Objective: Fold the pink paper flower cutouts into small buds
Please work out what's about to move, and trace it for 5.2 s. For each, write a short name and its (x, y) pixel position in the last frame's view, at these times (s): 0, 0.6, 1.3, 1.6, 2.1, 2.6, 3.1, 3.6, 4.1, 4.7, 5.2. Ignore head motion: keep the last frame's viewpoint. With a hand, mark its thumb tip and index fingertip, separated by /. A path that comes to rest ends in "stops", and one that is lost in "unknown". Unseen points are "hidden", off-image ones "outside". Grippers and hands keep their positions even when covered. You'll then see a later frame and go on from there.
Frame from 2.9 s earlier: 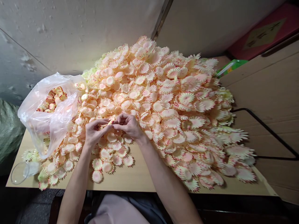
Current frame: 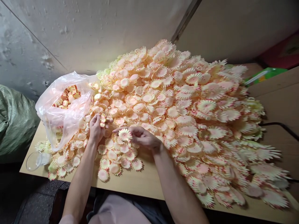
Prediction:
small stack of pink paper flower cutouts: (102, 121) (109, 121) (120, 122) (120, 122) (122, 123) (122, 124) (131, 121) (130, 116) (122, 122) (123, 120) (126, 114)
pink paper flower cutout: hidden hidden hidden hidden hidden hidden (113, 124) (118, 122) hidden hidden hidden
left hand: (102, 114)/(105, 119) (110, 118)/(108, 121) (118, 124)/(117, 126) (117, 122)/(116, 125) (121, 123)/(119, 126) (118, 122)/(117, 127) (113, 120)/(110, 122) (112, 119)/(109, 117) (124, 125)/(119, 125) (115, 120)/(113, 123) (111, 121)/(107, 119)
right hand: (128, 138)/(130, 141) (126, 123)/(126, 126) (123, 125)/(121, 127) (123, 123)/(122, 126) (123, 124)/(123, 127) (124, 126)/(126, 129) (137, 118)/(135, 122) (134, 115)/(133, 120) (123, 123)/(121, 125) (128, 118)/(127, 121) (131, 115)/(129, 118)

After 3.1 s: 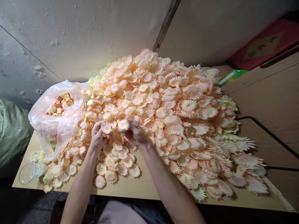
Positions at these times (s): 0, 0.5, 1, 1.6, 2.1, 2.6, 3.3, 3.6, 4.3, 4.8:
small stack of pink paper flower cutouts: (123, 125) (122, 120) (115, 127) (116, 124) (119, 119) (116, 126) (122, 116) (115, 123) (115, 127) (115, 126)
left hand: (106, 125)/(104, 127) (105, 124)/(103, 123) (117, 129)/(112, 129) (108, 125)/(107, 127) (104, 126)/(100, 125) (115, 128)/(112, 129) (100, 125)/(99, 127) (112, 127)/(111, 127) (116, 130)/(113, 128) (114, 128)/(113, 128)
right hand: (128, 122)/(128, 125) (126, 119)/(126, 123) (116, 128)/(114, 129) (120, 122)/(120, 125) (123, 119)/(122, 122) (115, 128)/(114, 129) (127, 116)/(126, 120) (118, 123)/(118, 127) (116, 126)/(115, 128) (117, 126)/(115, 130)

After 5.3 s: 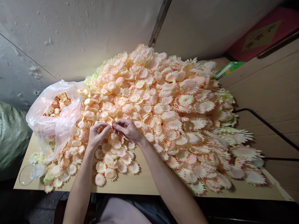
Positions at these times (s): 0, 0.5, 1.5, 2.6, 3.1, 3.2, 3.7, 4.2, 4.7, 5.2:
small stack of pink paper flower cutouts: (112, 124) (112, 125) (112, 125) (112, 122) (124, 111) (120, 112) (112, 125) (113, 126) (111, 127) (113, 124)
left hand: (111, 126)/(110, 127) (111, 127)/(111, 127) (110, 126)/(109, 128) (109, 125)/(109, 126) (102, 126)/(102, 129) (104, 127)/(102, 127) (112, 126)/(111, 126) (113, 128)/(112, 129) (111, 127)/(111, 130) (112, 126)/(111, 129)
right hand: (113, 126)/(112, 129) (114, 126)/(113, 129) (114, 126)/(115, 128) (117, 122)/(116, 123) (127, 112)/(126, 115) (124, 113)/(124, 116) (114, 126)/(113, 128) (114, 127)/(115, 130) (113, 129)/(114, 130) (114, 125)/(115, 125)

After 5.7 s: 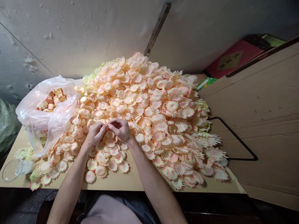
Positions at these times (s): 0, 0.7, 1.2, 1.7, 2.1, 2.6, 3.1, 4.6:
left hand: (106, 126)/(104, 132) (107, 126)/(106, 130) (104, 121)/(99, 121) (107, 125)/(107, 124) (107, 125)/(107, 125) (107, 125)/(107, 126) (106, 125)/(106, 127) (107, 126)/(107, 130)
right hand: (108, 126)/(108, 126) (108, 125)/(107, 124) (109, 121)/(108, 117) (109, 121)/(110, 120) (109, 125)/(108, 123) (108, 126)/(108, 124) (109, 126)/(107, 126) (109, 128)/(106, 130)

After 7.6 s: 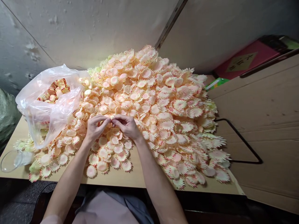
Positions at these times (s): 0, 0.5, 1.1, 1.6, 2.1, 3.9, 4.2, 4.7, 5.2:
right hand: (112, 122)/(111, 122) (112, 122)/(111, 123) (112, 122)/(111, 122) (112, 122)/(111, 122) (112, 122)/(111, 124) (159, 181)/(148, 184) (112, 130)/(113, 127) (113, 120)/(114, 122) (115, 118)/(117, 110)

